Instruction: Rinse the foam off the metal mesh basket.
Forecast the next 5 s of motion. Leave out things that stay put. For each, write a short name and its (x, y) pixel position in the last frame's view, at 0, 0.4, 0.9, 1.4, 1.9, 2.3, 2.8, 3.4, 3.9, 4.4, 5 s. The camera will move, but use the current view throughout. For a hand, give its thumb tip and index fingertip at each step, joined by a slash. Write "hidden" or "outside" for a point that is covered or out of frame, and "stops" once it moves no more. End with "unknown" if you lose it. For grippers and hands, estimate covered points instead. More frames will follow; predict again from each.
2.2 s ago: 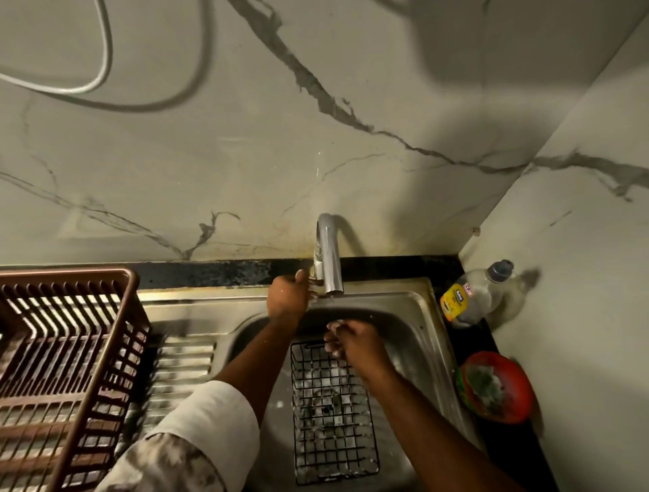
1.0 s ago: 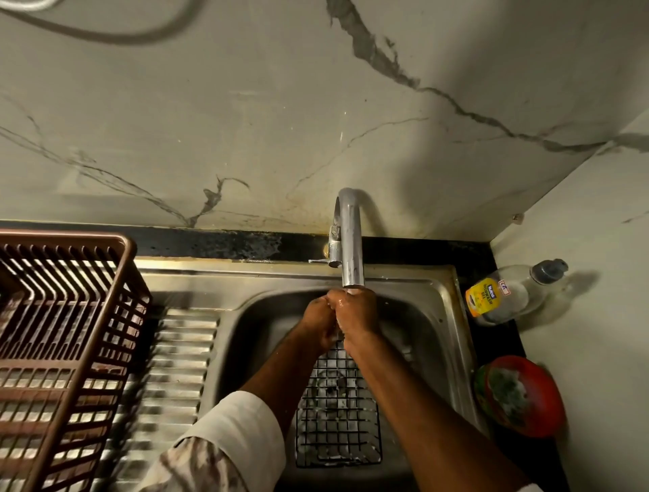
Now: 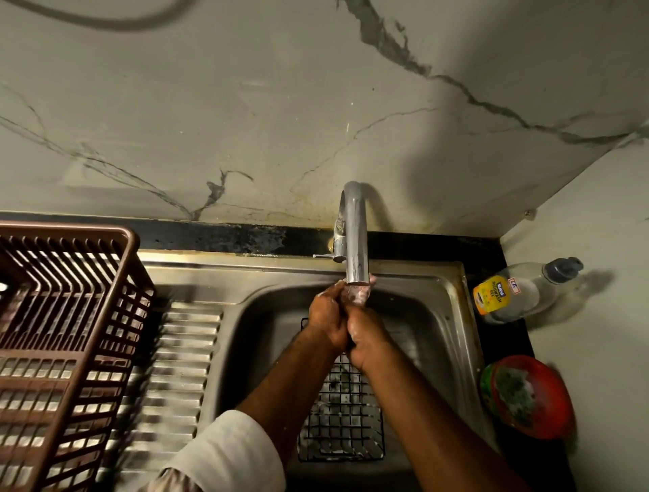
black wire mesh basket: (341, 398) (341, 398) (341, 398) (341, 398) (341, 398) (339, 390) (338, 391) (345, 395) (345, 398) (352, 418) (346, 410)
left hand: (346, 288)/(364, 281) (347, 305)/(350, 290) (344, 342)/(350, 310) (351, 323)/(351, 326) (321, 312)/(316, 319) (310, 333)/(306, 333) (329, 346)/(323, 320) (306, 314)/(316, 313) (326, 317)/(336, 315) (345, 325)/(348, 324) (364, 305)/(360, 302)
right hand: (337, 297)/(329, 302) (343, 289)/(333, 289) (334, 290)/(330, 296) (324, 294)/(333, 317) (331, 317)/(318, 313) (344, 299)/(338, 301) (350, 316)/(342, 299) (314, 304)/(319, 295) (319, 302)/(319, 289) (341, 305)/(336, 298) (368, 326)/(363, 323)

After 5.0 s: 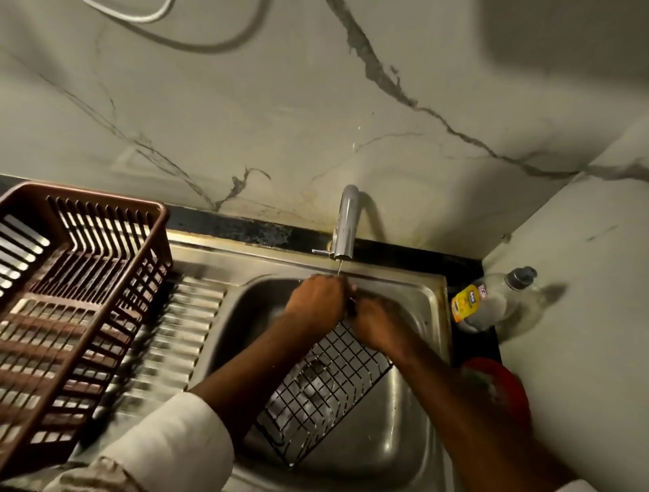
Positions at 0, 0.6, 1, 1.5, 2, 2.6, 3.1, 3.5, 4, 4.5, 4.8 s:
black wire mesh basket: (322, 383) (309, 370) (321, 363) (349, 341) (349, 334) (356, 341) (354, 356) (365, 358) (366, 350) (372, 359) (370, 352)
left hand: (349, 291)/(347, 290) (348, 278)/(348, 289) (351, 293)/(352, 283) (310, 310)/(309, 316) (328, 297)/(331, 298) (348, 285)/(347, 282) (318, 297)/(316, 297) (324, 293)/(319, 296) (327, 270)/(331, 287) (337, 278)/(345, 289) (331, 287)/(334, 293)
right hand: (351, 313)/(348, 312) (348, 296)/(347, 302) (363, 296)/(359, 297) (392, 290)/(392, 302) (397, 290)/(394, 295) (408, 338)/(397, 340) (417, 353)/(413, 350) (429, 352)/(428, 352) (429, 364)/(425, 358) (436, 372)/(429, 374) (424, 353)/(445, 340)

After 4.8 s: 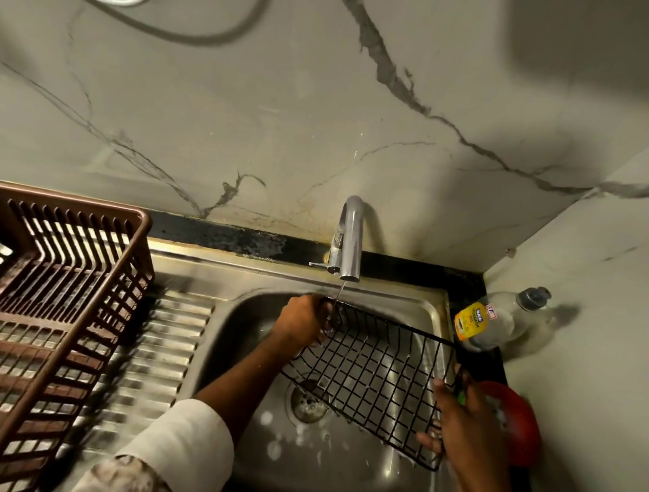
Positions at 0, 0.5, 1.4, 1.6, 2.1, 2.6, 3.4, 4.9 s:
black wire mesh basket: (373, 377) (386, 359) (365, 359) (362, 357) (361, 356) (376, 345) (350, 334) (331, 333)
left hand: (329, 304)/(333, 310) (335, 313)/(341, 318) (308, 319)/(321, 317) (307, 320)/(321, 315) (311, 315)/(318, 325) (321, 303)/(327, 300) (292, 322)/(304, 291) (273, 322)/(286, 286)
right hand: (432, 379)/(453, 363) (424, 346)/(460, 314) (426, 354)/(444, 333) (387, 365)/(403, 330) (320, 354)/(303, 360) (291, 349)/(290, 327) (356, 416)/(337, 347) (316, 393)/(315, 371)

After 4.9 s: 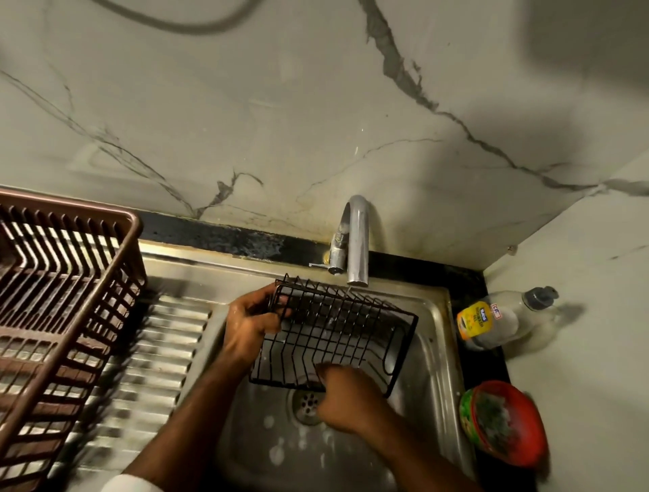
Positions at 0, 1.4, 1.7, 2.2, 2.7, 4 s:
black wire mesh basket: (335, 337) (347, 345) (345, 350) (331, 349) (318, 339) (338, 304)
left hand: (275, 328)/(287, 289) (289, 345)/(298, 324) (284, 352)/(293, 324) (274, 341)/(287, 316) (284, 289)/(291, 271) (302, 331)/(303, 302)
right hand: (320, 398)/(318, 375) (342, 335)/(333, 313) (370, 329)/(356, 314) (358, 323)/(350, 320) (374, 354)/(378, 341) (334, 318)/(329, 306)

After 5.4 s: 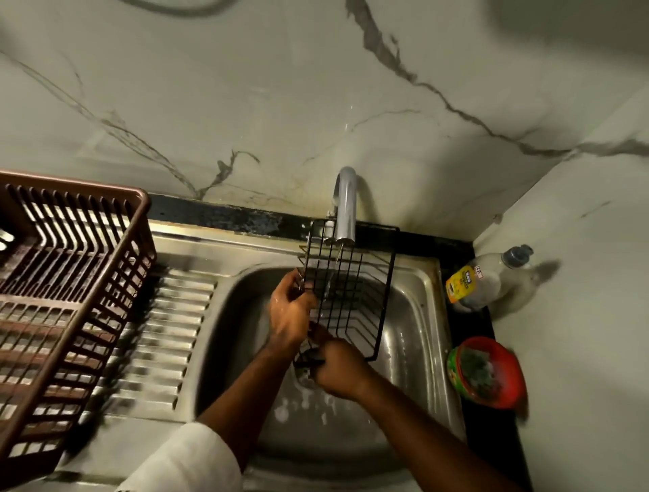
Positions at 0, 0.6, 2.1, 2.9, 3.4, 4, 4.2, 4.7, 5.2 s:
black wire mesh basket: (346, 292) (332, 289) (334, 338) (329, 354) (335, 358) (342, 356) (339, 353) (330, 352) (358, 340)
left hand: (313, 300)/(316, 285) (348, 339)/(335, 289) (346, 245)/(340, 243) (347, 244)/(355, 257) (370, 273)/(364, 264) (371, 282)/(373, 283) (367, 269)/(369, 282) (362, 253)/(359, 270) (364, 251)/(363, 259)
right hand: (303, 370)/(296, 323) (368, 293)/(332, 283) (362, 296)/(351, 283) (370, 293)/(337, 306) (371, 290)/(341, 309) (359, 307)/(339, 338) (352, 312)/(334, 347) (346, 309)/(329, 346) (381, 301)/(361, 341)

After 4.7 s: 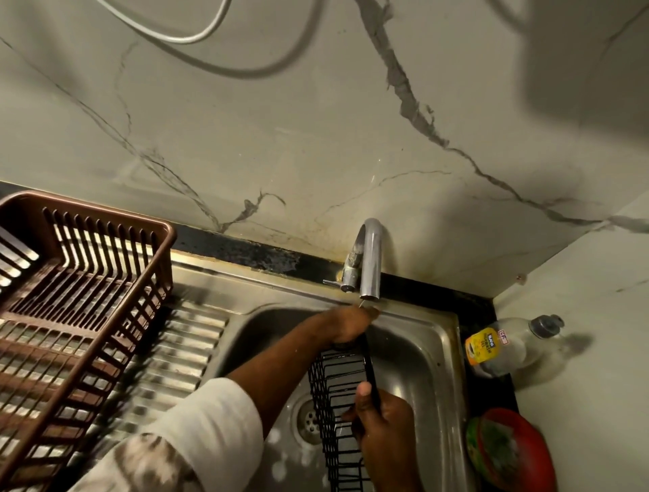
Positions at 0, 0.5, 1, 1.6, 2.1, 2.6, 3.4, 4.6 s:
black wire mesh basket: (343, 414) (374, 405) (376, 404) (377, 396) (388, 388) (358, 404) (343, 399) (350, 381)
left hand: (382, 307)/(376, 322) (385, 306)/(382, 311) (370, 306)/(384, 315) (352, 314)/(362, 298) (368, 342)/(369, 307) (374, 293)/(383, 273) (350, 305)/(366, 305) (385, 287)/(400, 288)
right hand: (365, 371)/(343, 409) (405, 369)/(378, 407) (419, 384)/(382, 405) (443, 347)/(401, 375) (480, 325)/(440, 352) (434, 330)/(406, 353) (393, 308)/(365, 332) (425, 305)/(390, 316)

